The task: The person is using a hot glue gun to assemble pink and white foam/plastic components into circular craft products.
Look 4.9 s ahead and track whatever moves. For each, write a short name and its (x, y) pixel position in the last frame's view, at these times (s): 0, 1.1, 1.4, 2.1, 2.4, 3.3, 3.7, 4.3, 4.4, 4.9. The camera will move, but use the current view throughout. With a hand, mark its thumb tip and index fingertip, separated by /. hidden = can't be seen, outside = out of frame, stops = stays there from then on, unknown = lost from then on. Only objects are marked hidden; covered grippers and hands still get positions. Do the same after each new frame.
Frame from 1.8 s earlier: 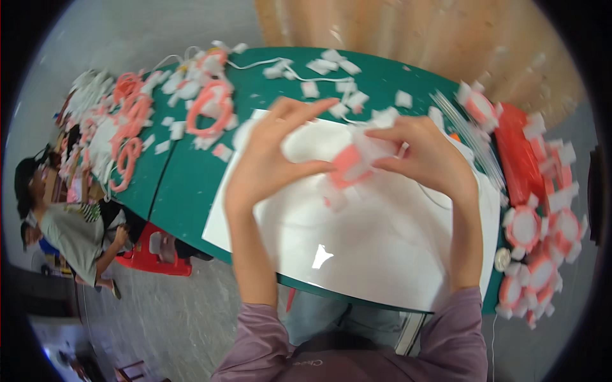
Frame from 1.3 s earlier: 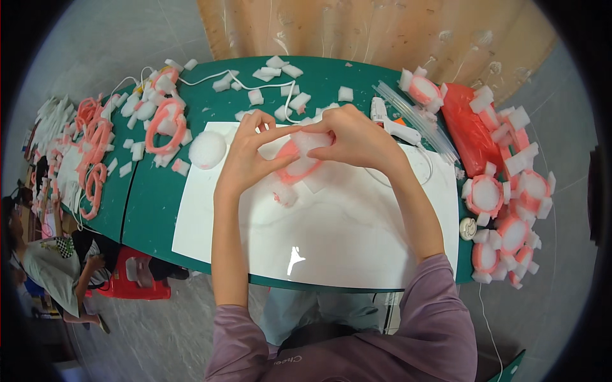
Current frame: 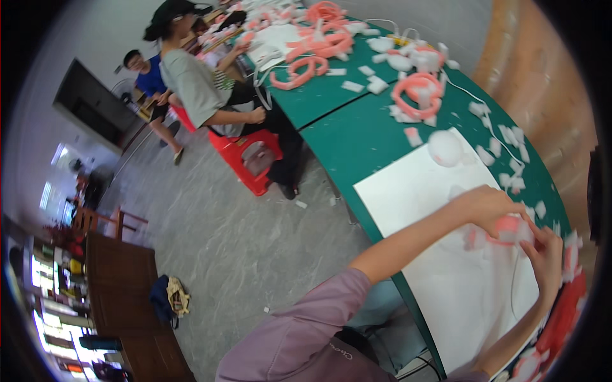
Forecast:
pink foam ring with white disc and tabs: (509, 229) (502, 235) (501, 233) (499, 226) (496, 219) (497, 220) (510, 219) (497, 233) (498, 233) (562, 205)
left hand: (494, 234)/(518, 219) (490, 239)/(510, 222) (489, 233)/(510, 219) (490, 232)/(511, 210) (490, 226)/(516, 198) (490, 219)/(516, 192) (502, 215)/(520, 175) (496, 228)/(518, 196) (497, 225)/(517, 194) (487, 141)/(491, 139)
right hand: (524, 248)/(530, 219) (515, 252)/(522, 229) (514, 248)/(520, 222) (452, 331)/(458, 347) (456, 325)/(458, 343) (474, 316)/(465, 339) (523, 249)/(521, 243) (502, 261)/(503, 257) (504, 261)/(505, 257) (571, 228)/(566, 238)

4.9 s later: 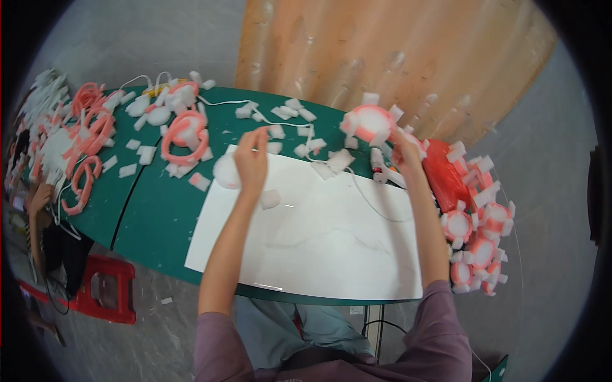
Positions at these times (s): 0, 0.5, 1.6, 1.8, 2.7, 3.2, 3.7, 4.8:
curved pink foam strip: (185, 138) (185, 138) (181, 150) (151, 146) (163, 150) stops
pink foam ring with white disc and tabs: hidden (196, 131) (196, 131) (196, 131) (196, 131) (196, 131) (196, 131) (329, 137)
left hand: (266, 135)/(269, 131) (274, 138)/(271, 127) (162, 141)/(161, 131) (128, 137)/(127, 135) (150, 178)/(142, 170) (146, 176)/(140, 172) (141, 173)/(138, 170) (268, 157)/(295, 147)
right hand: (392, 131)/(393, 140) (382, 113)/(385, 123) (371, 182)/(373, 190) (377, 187)/(378, 196) (291, 276)/(300, 274) (291, 277)/(298, 274) (291, 278)/(298, 274) (348, 147)/(349, 126)

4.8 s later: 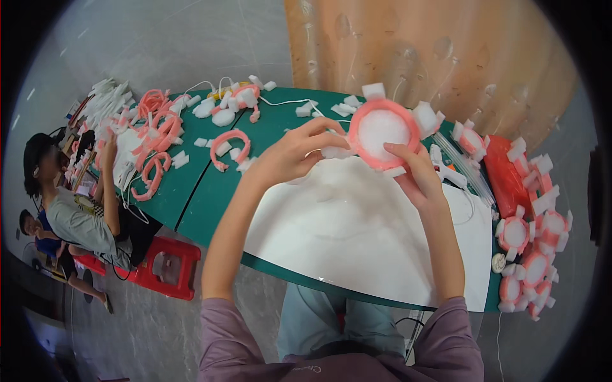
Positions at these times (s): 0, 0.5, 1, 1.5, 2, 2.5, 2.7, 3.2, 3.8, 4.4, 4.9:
pink foam ring with white disc and tabs: (384, 134) (399, 145) (369, 154) (367, 324) outside (505, 294) (504, 289) (461, 292) (424, 304) (362, 315) (371, 346)
rounded white foam piece: (330, 146) (320, 138) (300, 118) (311, 345) outside (236, 353) (190, 230) (275, 153) stops
white foam block: (374, 92) (401, 91) (364, 112) (376, 322) outside (444, 340) (458, 320) (482, 276) (434, 289) (352, 309) (233, 303)
flat oval white foam piece: (426, 119) (458, 156) (406, 187) (421, 324) (446, 370) (518, 327) (519, 320) (493, 305) (462, 306) (414, 317) (417, 342)
left hand: (314, 154)/(336, 145) (351, 134)/(325, 124) (316, 116)/(293, 103) (331, 358)/(317, 348) outside (253, 358)/(236, 347) (222, 264)/(187, 238) outside outside outside (237, 296)/(245, 293)
right hand: (388, 143)/(393, 122) (418, 159)/(424, 129) (371, 183)/(396, 158) (365, 358)/(366, 324) outside/(369, 378) (504, 319)/(507, 302) (501, 315)/(501, 298) (463, 313)/(480, 288) (426, 325)/(436, 292) (370, 338)/(378, 307) (381, 355)/(389, 336)

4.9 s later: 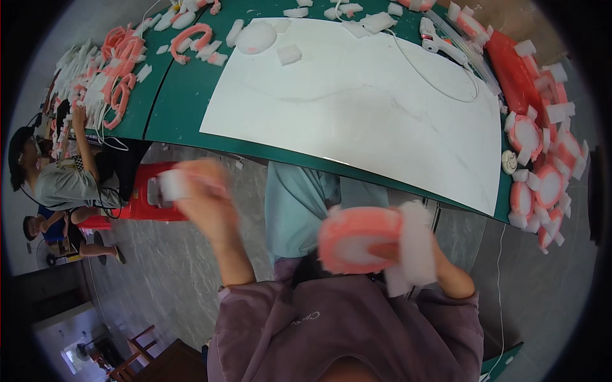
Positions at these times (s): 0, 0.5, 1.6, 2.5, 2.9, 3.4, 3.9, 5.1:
pink foam ring with white disc and tabs: (362, 241) (384, 196) (345, 287) (431, 219) (432, 149) (433, 154) (433, 160) (430, 201)
white foam block: (175, 184) (220, 8) hidden hidden hidden hidden hidden hidden
flat oval white foam piece: (417, 243) (423, 211) (296, 304) (261, 31) (321, 22) stops
left hand: (181, 176)/(192, 171) (236, 66)/(192, 36) (330, 312)/(322, 301) (206, 45)/(199, 34) outside outside (242, 23)/(240, 17) (272, 5)/outside
right hand: (371, 251)/(380, 225) (392, 204)/(402, 173) (363, 293)/(345, 266) (441, 234)/(436, 197) (439, 157)/(434, 137) unknown

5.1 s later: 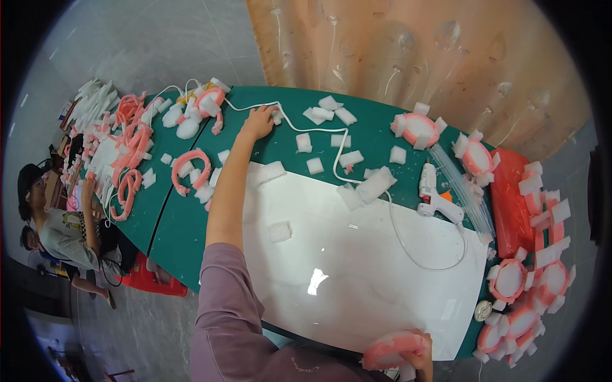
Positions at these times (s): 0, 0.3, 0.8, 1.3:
pair of white foam scraps: (275, 115) (274, 125) (266, 135) (266, 135)
left hand: (275, 123)/(277, 112) (269, 130)/(276, 119) (346, 121)/(336, 102) (322, 117)/(324, 97)

